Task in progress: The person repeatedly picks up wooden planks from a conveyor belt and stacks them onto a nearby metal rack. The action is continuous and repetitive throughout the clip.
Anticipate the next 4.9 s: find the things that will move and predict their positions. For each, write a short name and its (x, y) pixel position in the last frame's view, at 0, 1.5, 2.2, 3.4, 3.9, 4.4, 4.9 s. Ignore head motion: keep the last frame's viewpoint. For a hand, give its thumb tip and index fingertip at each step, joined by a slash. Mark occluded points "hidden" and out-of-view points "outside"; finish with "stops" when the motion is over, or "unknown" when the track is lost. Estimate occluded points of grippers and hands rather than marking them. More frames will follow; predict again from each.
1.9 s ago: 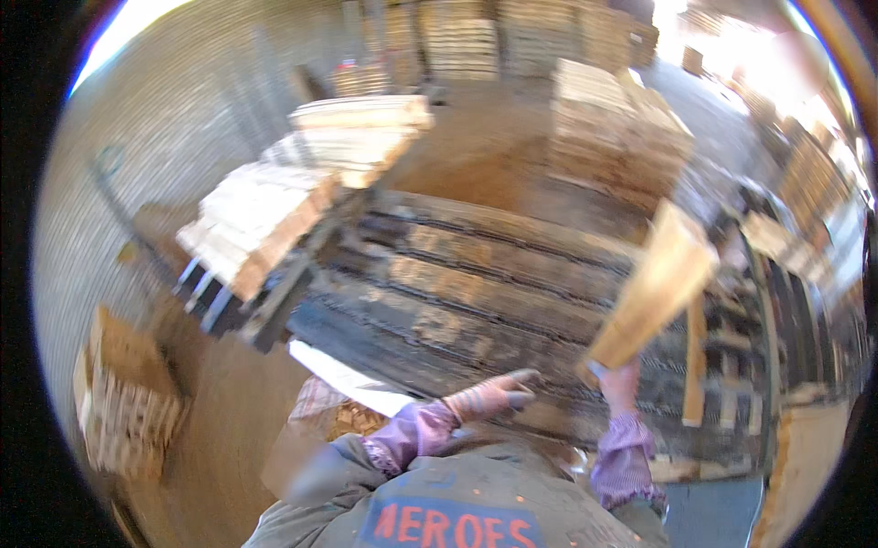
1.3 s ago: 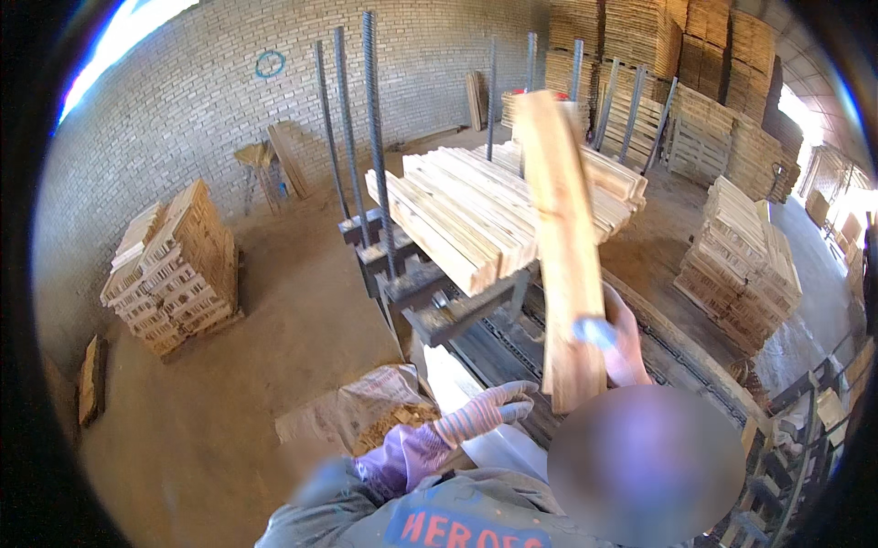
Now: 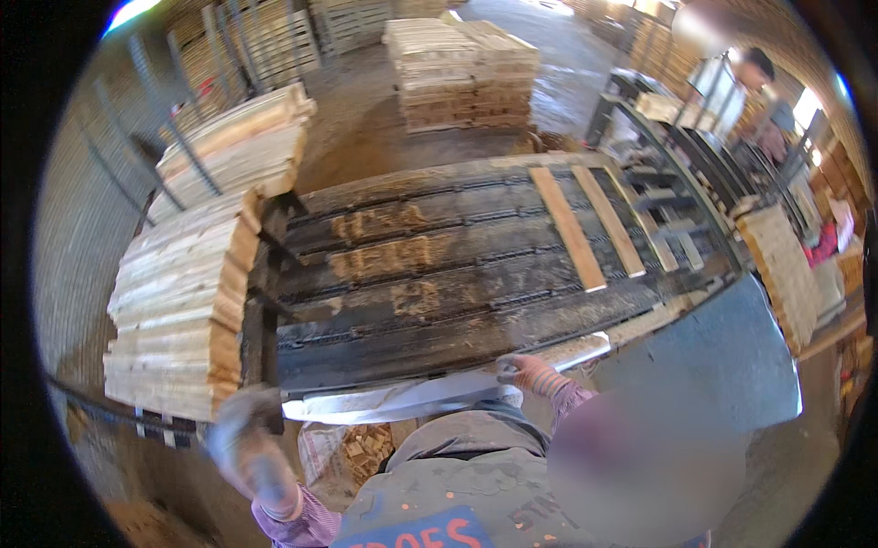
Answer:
bundle of wooden planks: (567, 226) (598, 199) (590, 205) (568, 193) (542, 213) (581, 194) (622, 212)
left hand: (268, 465)/(246, 399) (576, 267)/(559, 255) (583, 272)/(555, 253) (578, 255)/(550, 236) (559, 292)/(534, 253) (599, 243)/(564, 224) (644, 256)/(607, 238)
right hand: (497, 377)/(498, 363) (578, 260)/(580, 236) (593, 265)/(572, 252) (606, 267)/(613, 235) (629, 238)/(606, 242) (640, 249)/(650, 221) (625, 245)/(610, 242)

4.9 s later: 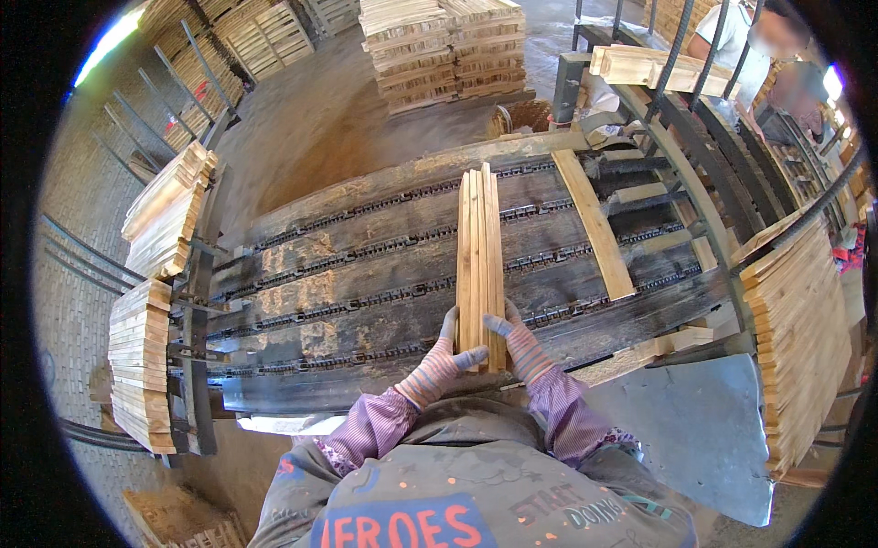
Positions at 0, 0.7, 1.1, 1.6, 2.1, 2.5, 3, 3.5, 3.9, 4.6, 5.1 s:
bundle of wooden planks: (480, 267) (457, 257) (427, 278) (372, 215) (209, 192) (84, 295) (115, 309) (124, 305) stops
bundle of wooden planks: (594, 223) (594, 223) (594, 223) (594, 223) (594, 223) (594, 223) (594, 223) (594, 223) (303, 305) (309, 311) (324, 281)
left hand: (488, 351)/(461, 303) (432, 383)/(431, 357) (364, 402)/(374, 380) (313, 409)/(324, 396) (302, 406)/(316, 395) (291, 407)/(302, 393) (277, 408)/(291, 396) (287, 414)/(299, 404) (288, 387)/(307, 380) (337, 373)/(346, 359) (371, 346)/(354, 321)
right hand: (487, 315)/(491, 297) (455, 318)/(486, 268) (418, 328)/(456, 279) (336, 333)/(373, 286) (239, 347)/(232, 288) (98, 323)/(86, 280) (116, 324)/(115, 287) (320, 319)/(346, 277) (305, 359)/(320, 342) (406, 340)/(428, 308) (424, 331)/(426, 304)

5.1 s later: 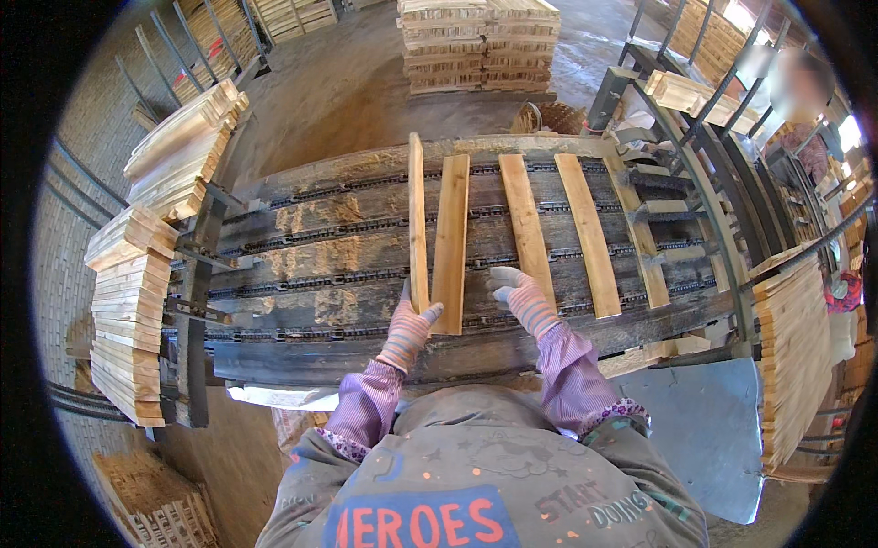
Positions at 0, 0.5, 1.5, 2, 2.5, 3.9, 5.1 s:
bundle of wooden planks: (418, 226) (420, 232) (490, 230) (503, 261) (504, 235) (426, 237) (477, 223)
left hand: (440, 304)/(418, 278) (436, 318)/(409, 272) (515, 293)/(502, 258) (524, 329)/(511, 294) (471, 365)/(460, 337) (401, 374)/(410, 352) (356, 365)/(366, 355)
right hand: (494, 293)/(494, 268) (523, 291)/(539, 263) (579, 282)/(573, 258) (538, 289)/(509, 285) (500, 322)/(534, 268) (394, 305)/(426, 255) (410, 294)/(439, 265)

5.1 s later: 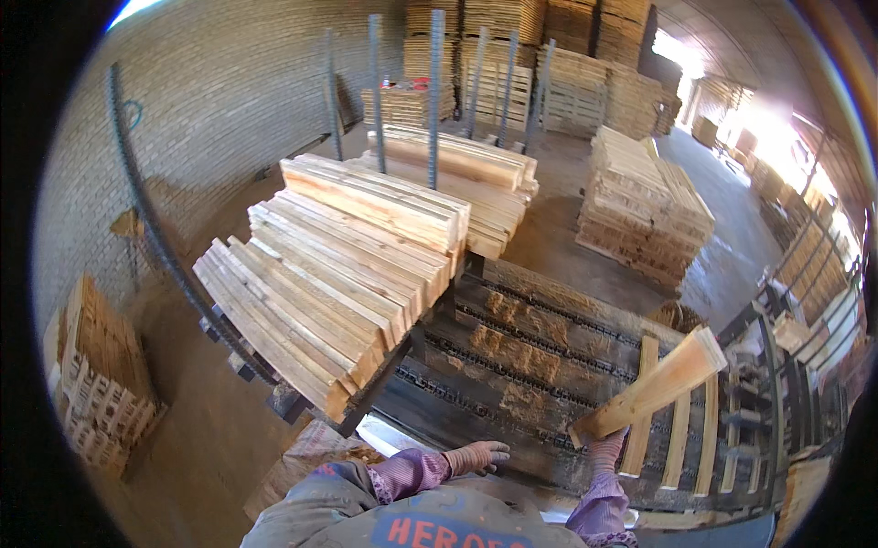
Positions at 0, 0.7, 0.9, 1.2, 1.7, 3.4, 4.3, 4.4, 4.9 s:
bundle of wooden planks: (650, 388) (326, 188) (331, 216) (338, 217) (338, 217) (338, 217) hidden hidden hidden
bundle of wooden planks: (639, 407) (639, 407) (639, 407) (639, 407) (580, 373) (685, 410) (723, 410) (730, 411) (722, 406)
pale wooden plank: hidden hidden hidden hidden (690, 425) (690, 425) (675, 393) (710, 377) hidden
left hand: (509, 455)/(509, 450) (486, 440)/(488, 434) (477, 438)/(479, 432) (501, 440)/(503, 432) (565, 435)/(559, 404) (669, 450)/(659, 427) (667, 462)/(657, 449) (672, 461)/(663, 449) (675, 458)/(670, 448)
right hand: (606, 420)/(619, 406) (361, 233)/(381, 185) (366, 243)/(388, 205) (517, 264)/(529, 233) (647, 494)/(654, 487) (653, 438)/(656, 423) (706, 421)/(705, 413) (740, 415)/(746, 406) (829, 417)/(829, 415)

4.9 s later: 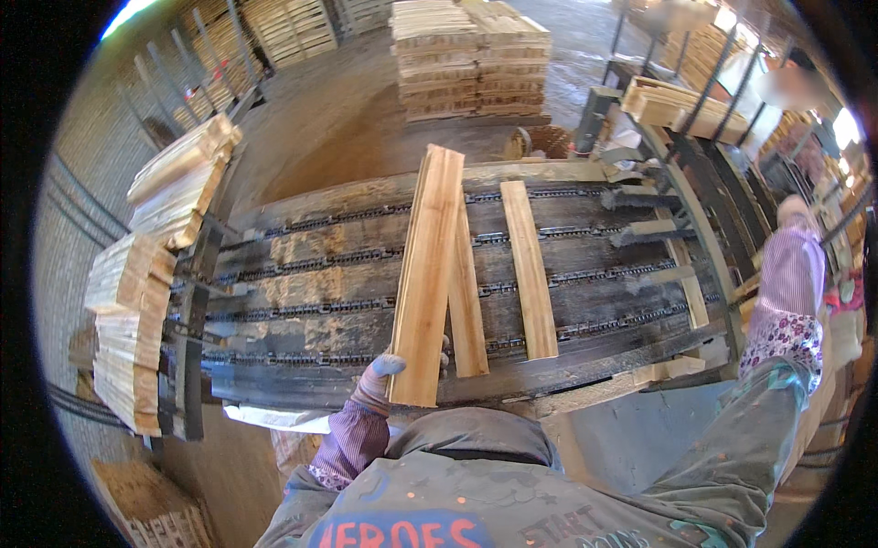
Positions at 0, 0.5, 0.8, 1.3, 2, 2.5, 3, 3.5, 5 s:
bundle of wooden planks: (427, 274) (381, 271) (374, 268) (373, 275) (429, 286) (471, 290) (452, 291) (494, 282) (283, 268)
pair of wooden planks: hidden hidden hidden (603, 266) (603, 266) (603, 266) (603, 266) hidden (500, 179)
left hand: (399, 366)/(436, 339) (389, 338)/(396, 312) (398, 335)/(379, 301) (395, 367)/(364, 312) (431, 363)/(427, 325) (481, 372)/(457, 314) (459, 365)/(449, 326) (488, 332)/(475, 299) (288, 357)/(263, 320)
right hand: (781, 209)/(780, 207) (776, 163)/(785, 155) (514, 297)/(532, 266) (468, 315)/(456, 295) (446, 328)/(448, 299) (473, 328)/(480, 307) (528, 322)/(544, 292) (504, 319)/(503, 301) (508, 303)/(515, 290)

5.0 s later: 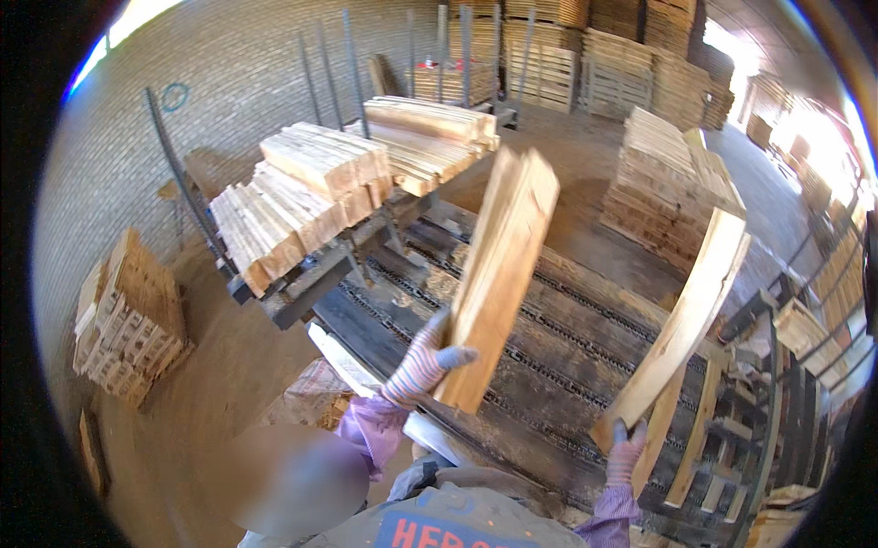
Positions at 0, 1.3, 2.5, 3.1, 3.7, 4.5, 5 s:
bundle of wooden planks: (497, 281) (292, 180) (304, 174) stops
pair of wooden planks: (679, 329) (434, 104) (424, 124) stops
wooden plank: hidden hidden (517, 302) (533, 331) (554, 341) (537, 328) (564, 338)
wooden plank: hidden hidden (602, 381) (584, 363) (576, 363) (573, 336) (624, 379)
left hand: (475, 350)/(462, 306) (327, 207)/(305, 179) (370, 219)/(361, 190) (487, 411)/(501, 367) (499, 403)/(527, 376) (508, 396)/(514, 371) (510, 419)/(523, 367)
right hand: (619, 421)/(627, 414) (477, 148)/(489, 126) (598, 454)/(612, 446) (539, 419)/(575, 398) (554, 423)/(563, 396) (542, 422)/(576, 398) (586, 461)/(618, 437)

